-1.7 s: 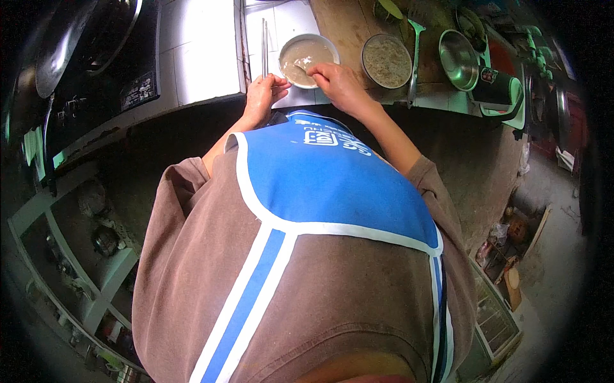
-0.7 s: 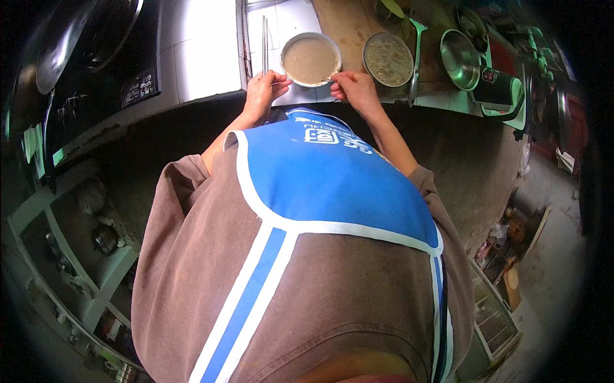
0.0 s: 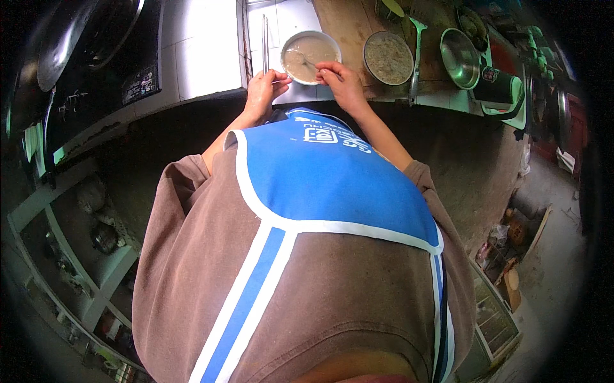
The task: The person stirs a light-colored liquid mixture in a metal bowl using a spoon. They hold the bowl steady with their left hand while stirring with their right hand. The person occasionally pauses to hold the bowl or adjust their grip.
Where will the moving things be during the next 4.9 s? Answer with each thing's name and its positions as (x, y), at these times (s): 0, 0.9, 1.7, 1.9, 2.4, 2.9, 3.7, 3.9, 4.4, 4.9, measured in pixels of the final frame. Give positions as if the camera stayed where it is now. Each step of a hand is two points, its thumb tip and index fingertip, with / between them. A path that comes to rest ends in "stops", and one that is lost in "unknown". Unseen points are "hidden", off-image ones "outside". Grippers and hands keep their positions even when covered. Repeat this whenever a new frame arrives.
metal spoon: (319, 69) (333, 61) (334, 66) (336, 64) (326, 78) (321, 79) (323, 77) (325, 80) (324, 75) (328, 57)
pair of long metal chopsticks: (266, 54) (268, 57) (271, 62) (276, 69) (263, 72) (257, 69) (270, 56) stops
left hand: (272, 71)/(282, 76) (268, 85)/(274, 92) (260, 91)/(268, 96) (262, 96)/(269, 98) (252, 98)/(261, 102) (249, 95)/(260, 99) (269, 75)/(278, 82) stops
right hand: (322, 72)/(316, 68) (332, 67)/(328, 61) (344, 76)/(341, 69) (343, 69)/(339, 63) (332, 78)/(325, 75) (335, 87)/(329, 80) (326, 72)/(320, 79) (326, 77)/(323, 87) (323, 75)/(324, 86) (327, 55)/(329, 56)

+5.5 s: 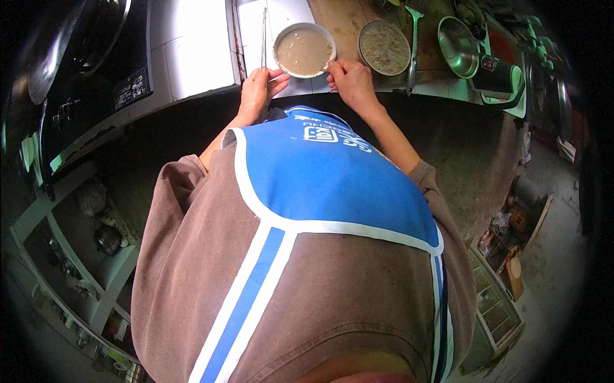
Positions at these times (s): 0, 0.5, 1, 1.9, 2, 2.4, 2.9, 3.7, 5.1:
metal spoon: (328, 66) (325, 47) (330, 65) (336, 53) (333, 59) (325, 51) (328, 60) (335, 51) (411, 57)
pair of long metal chopsticks: (264, 50) (264, 50) (265, 51) (265, 52) (265, 52) (265, 51) (265, 52) (247, 56) (336, 44)
left hand: (264, 68)/(275, 72) (264, 68)/(275, 74) (264, 69)/(276, 74) (267, 68)/(277, 74) (267, 68)/(276, 75) (268, 67)/(277, 74) (268, 69)/(277, 74) (246, 82)/(258, 88) (320, 65)/(326, 74)
right hand: (332, 62)/(331, 75) (325, 45)/(330, 46) (333, 61)/(333, 69) (337, 51)/(340, 48) (334, 58)/(337, 54) (328, 50)/(331, 46) (327, 57)/(333, 57) (357, 47)/(345, 51) (418, 63)/(414, 56)

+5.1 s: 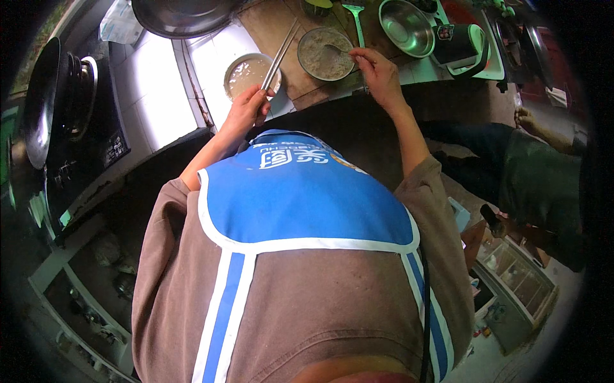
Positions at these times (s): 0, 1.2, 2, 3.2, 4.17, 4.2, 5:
metal spoon: (351, 54) (358, 63) (353, 72) (343, 62) (337, 63) (337, 63) (324, 75)
pair of long metal chopsticks: (274, 67) (287, 61) (289, 56) (280, 57) (274, 65) (274, 65) (280, 76)
left hand: (264, 91)/(274, 98) (283, 79)/(293, 83) (289, 70)/(297, 73) (280, 78)/(288, 83) (271, 83)/(280, 86) (271, 84)/(281, 86) (270, 87)/(284, 94)
right hand: (359, 57)/(355, 52) (368, 64)/(365, 60) (359, 73)/(360, 72) (345, 57)/(341, 62) (344, 61)/(339, 59) (343, 62)/(338, 60) (327, 78)/(324, 70)

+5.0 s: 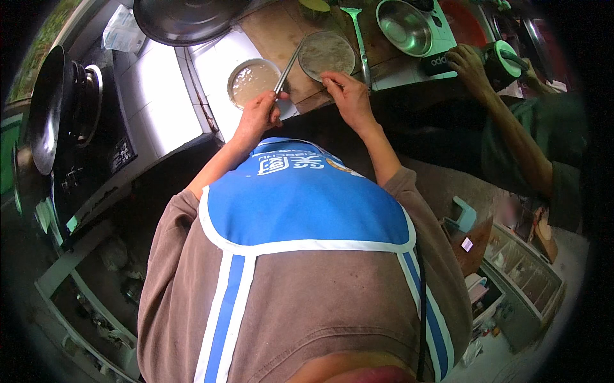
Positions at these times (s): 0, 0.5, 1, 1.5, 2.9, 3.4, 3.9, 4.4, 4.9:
metal spoon: (326, 79) (336, 82) (340, 70) (340, 52) (341, 78) (355, 63) (352, 53) (354, 70) (356, 71)
pair of long metal chopsticks: (282, 81) (241, 84) (243, 88) (248, 87) (229, 87) (235, 86) (240, 85) (248, 90) (263, 100)
left hand: (273, 92)/(287, 99) (229, 114)/(230, 105) (232, 114)/(231, 100) (238, 115)/(234, 96) (228, 110)/(229, 98) (232, 107)/(241, 97) (238, 109)/(247, 102) (242, 113)/(253, 108) (252, 121)/(265, 116)
right hand: (329, 81)/(326, 74) (340, 86)/(338, 80) (348, 73)/(344, 69) (345, 53)/(340, 52) (343, 83)/(340, 78) (370, 67)/(362, 61) (367, 59)/(360, 53) (372, 76)/(364, 71) (377, 78)/(369, 73)

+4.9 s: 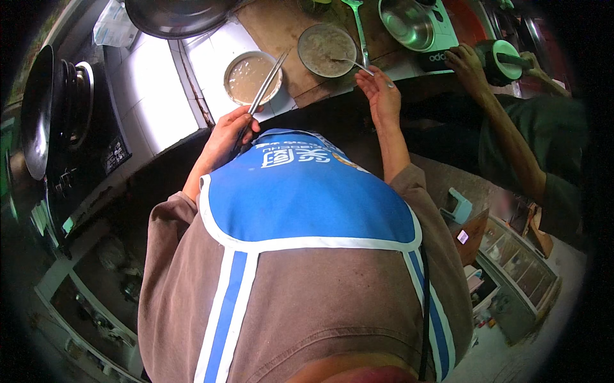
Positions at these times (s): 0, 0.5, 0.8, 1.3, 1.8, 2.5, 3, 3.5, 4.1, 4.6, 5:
metal spoon: (357, 65) (356, 58) (334, 57) (276, 76) (349, 65) (343, 61) (316, 62) (281, 77) (344, 58) (343, 55) (301, 69)
pair of long metal chopsticks: (261, 94) (276, 91) (253, 93) (210, 106) (229, 95) (226, 98) (223, 99) (222, 102) (226, 94) (224, 97) (221, 102)
left hand: (250, 116)/(263, 111) (264, 109)/(278, 101) (245, 111)/(252, 94) (209, 132)/(215, 115) (224, 123)/(232, 107) (222, 125)/(231, 109) (221, 124)/(228, 108) stops
right hand: (378, 72)/(370, 67) (380, 65)/(371, 59) (363, 63)/(352, 58) (294, 83)/(289, 77) (368, 72)/(360, 66) (359, 65)/(351, 60) (339, 65)/(329, 61) (303, 89)/(296, 81) (361, 65)/(354, 60) (363, 62)/(354, 57) (322, 70)/(312, 67)

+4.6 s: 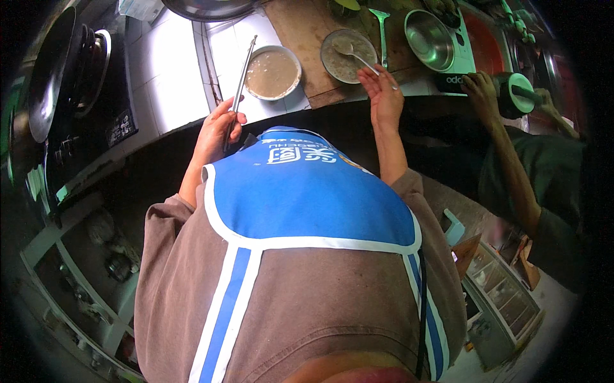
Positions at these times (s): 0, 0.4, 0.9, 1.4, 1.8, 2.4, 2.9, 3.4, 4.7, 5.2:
metal spoon: (365, 63) (322, 70) (296, 76) (364, 67) (365, 66) (337, 66) (296, 76) (367, 67) (301, 79) (301, 79)
right hand: (383, 72)/(375, 66) (342, 75)/(333, 70) (313, 83)/(306, 77) (383, 77)/(376, 71) (377, 72)/(371, 66) (357, 73)/(348, 67) (313, 80)/(306, 75) (388, 80)/(381, 73) (319, 81)/(312, 77) (325, 82)/(315, 79)

